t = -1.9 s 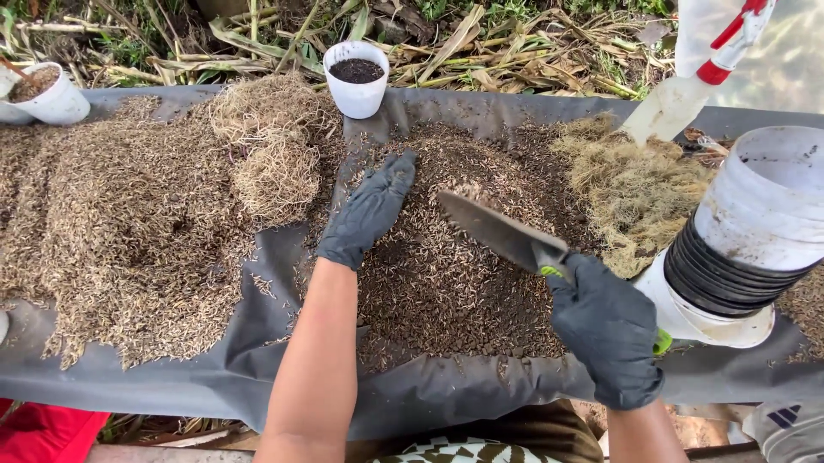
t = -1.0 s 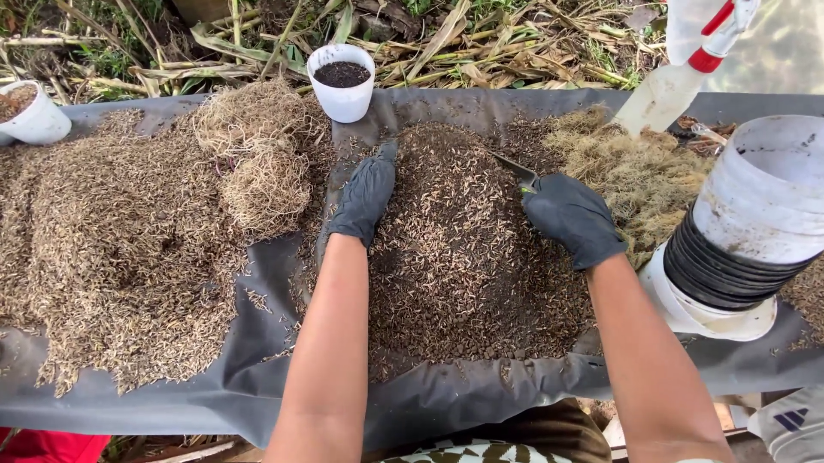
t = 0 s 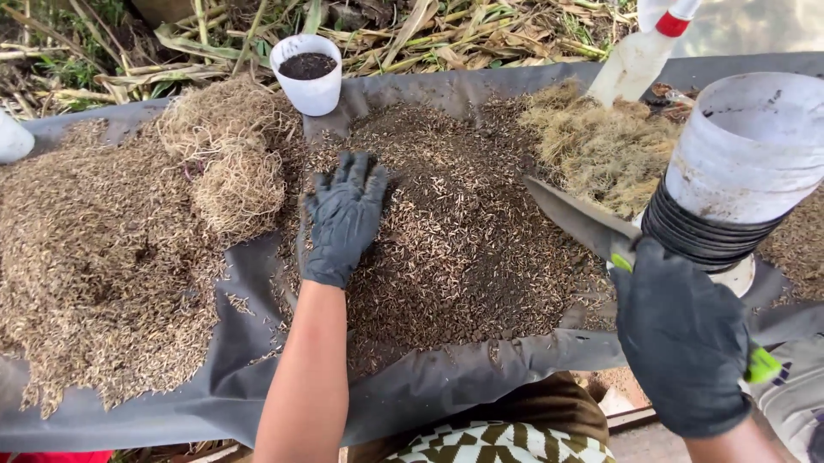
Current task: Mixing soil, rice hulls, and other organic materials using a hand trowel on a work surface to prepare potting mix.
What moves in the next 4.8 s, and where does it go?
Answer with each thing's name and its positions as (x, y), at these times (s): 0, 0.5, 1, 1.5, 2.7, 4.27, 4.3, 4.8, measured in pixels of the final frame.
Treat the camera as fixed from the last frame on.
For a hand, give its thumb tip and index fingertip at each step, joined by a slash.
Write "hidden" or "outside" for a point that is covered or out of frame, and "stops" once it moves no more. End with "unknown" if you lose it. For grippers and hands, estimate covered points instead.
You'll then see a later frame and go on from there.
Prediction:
metal hand trowel with green and black handle: (603, 234) (544, 250) (482, 155) (526, 233) (535, 357) (533, 179) (532, 177) (513, 121)
left hand: (381, 169)/(363, 146) (360, 185)/(354, 164) (347, 173)/(329, 140) (347, 182)/(347, 152) (350, 172)/(350, 151) (374, 179)/(348, 152) (374, 179)/(349, 152) (352, 161)/(335, 149)
right hand: (613, 267)/(649, 272) (546, 259)/(538, 268) (501, 197)/(530, 179) (562, 243)/(598, 252) (595, 362)/(568, 335) (551, 221)/(565, 201) (543, 217)/(560, 200) (537, 173)/(555, 169)

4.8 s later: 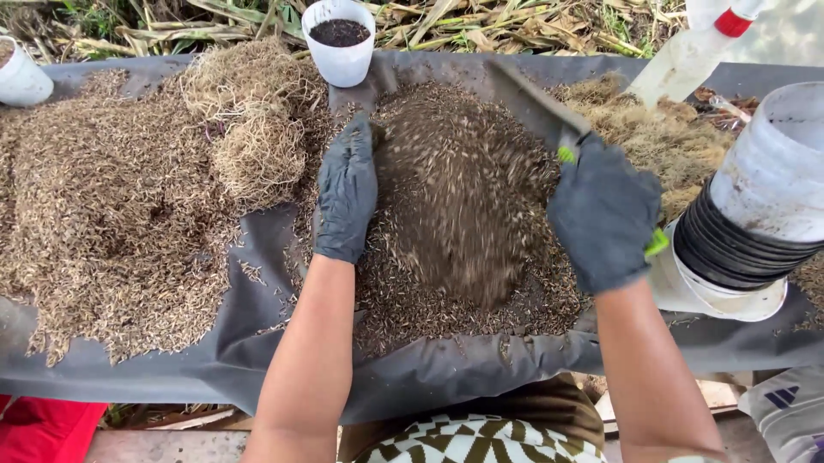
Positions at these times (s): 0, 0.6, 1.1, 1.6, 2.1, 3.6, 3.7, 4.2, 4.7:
metal hand trowel with green and black handle: (551, 113) (512, 125) (499, 81) (449, 80) (470, 104) (464, 299) (476, 264) (429, 359) (492, 202)
left hand: (378, 140)/(361, 126) (373, 158)/(374, 121) (370, 156)/(371, 130) (351, 162)/(342, 132) (347, 157)/(328, 121) (319, 155)/(361, 138) (310, 156)/(361, 138) (304, 157)/(363, 141) (289, 156)/(366, 142)
right hand: (571, 170)/(588, 168) (512, 159)/(524, 160) (524, 118)/(528, 109) (478, 98)/(483, 82) (488, 131)/(485, 114) (497, 309)/(524, 298) (504, 284)/(522, 274) (468, 380)/(480, 361) (518, 236)/(549, 237)

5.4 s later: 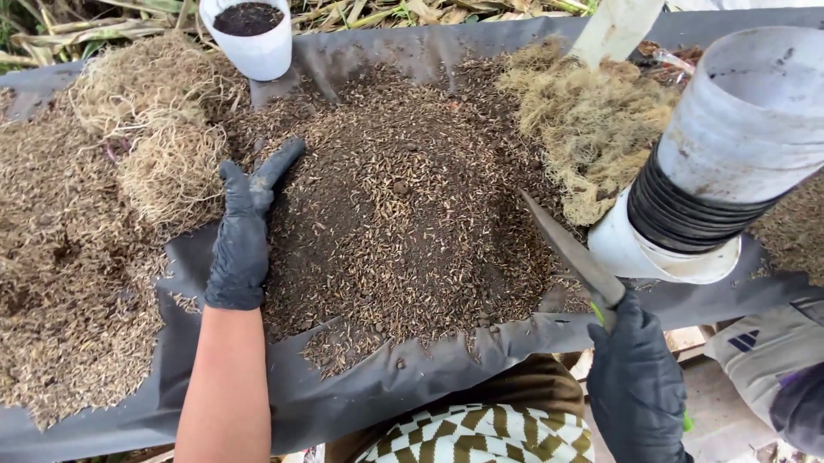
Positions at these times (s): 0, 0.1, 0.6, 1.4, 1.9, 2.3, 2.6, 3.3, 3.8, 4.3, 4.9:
metal hand trowel with green and black handle: (582, 264) (580, 257) (533, 250) (522, 187) (463, 119) (432, 180) (504, 192) (510, 242) (465, 219) (492, 298) (430, 62)
left hand: (196, 177)/(277, 145) (231, 170)/(281, 140) (229, 168)/(269, 159) (237, 172)/(268, 158) (263, 169)/(286, 144) (332, 170)/(327, 139) (369, 199)/(368, 144) (331, 221)/(312, 152) (328, 182)/(310, 158) (339, 203)/(338, 159) (272, 115)/(286, 83)
right hand: (595, 324)/(625, 301) (592, 317)/(623, 293) (557, 310)/(528, 277) (510, 238)/(529, 234) (484, 188)/(503, 170) (478, 223)/(488, 193) (533, 247)/(547, 213) (546, 284)/(565, 272) (510, 252)/(508, 224) (534, 310)/(532, 293) (500, 69)/(509, 58)

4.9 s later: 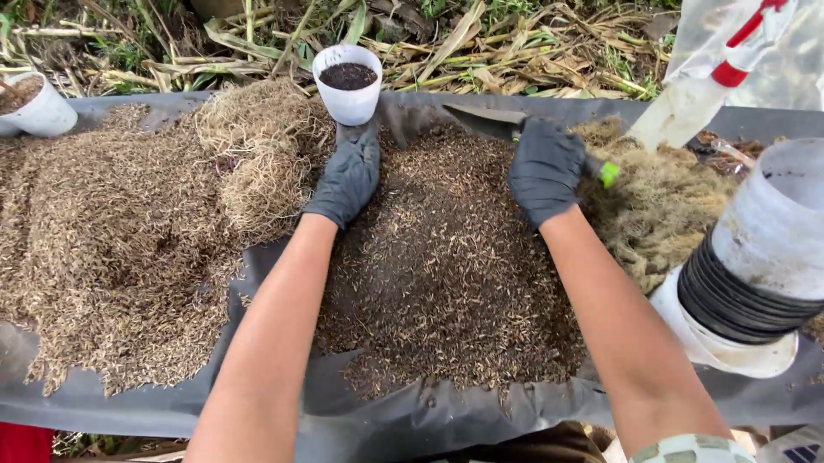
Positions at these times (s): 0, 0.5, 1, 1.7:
metal hand trowel with green and black handle: (502, 125) (473, 146) (505, 149) (520, 261)
left hand: (357, 151)/(374, 127) (385, 158)/(383, 154) (401, 188)/(402, 184) (401, 210)/(420, 202)
right hand: (566, 139)/(576, 130) (487, 166)/(498, 142) (566, 215)/(548, 181) (572, 241)/(589, 239)

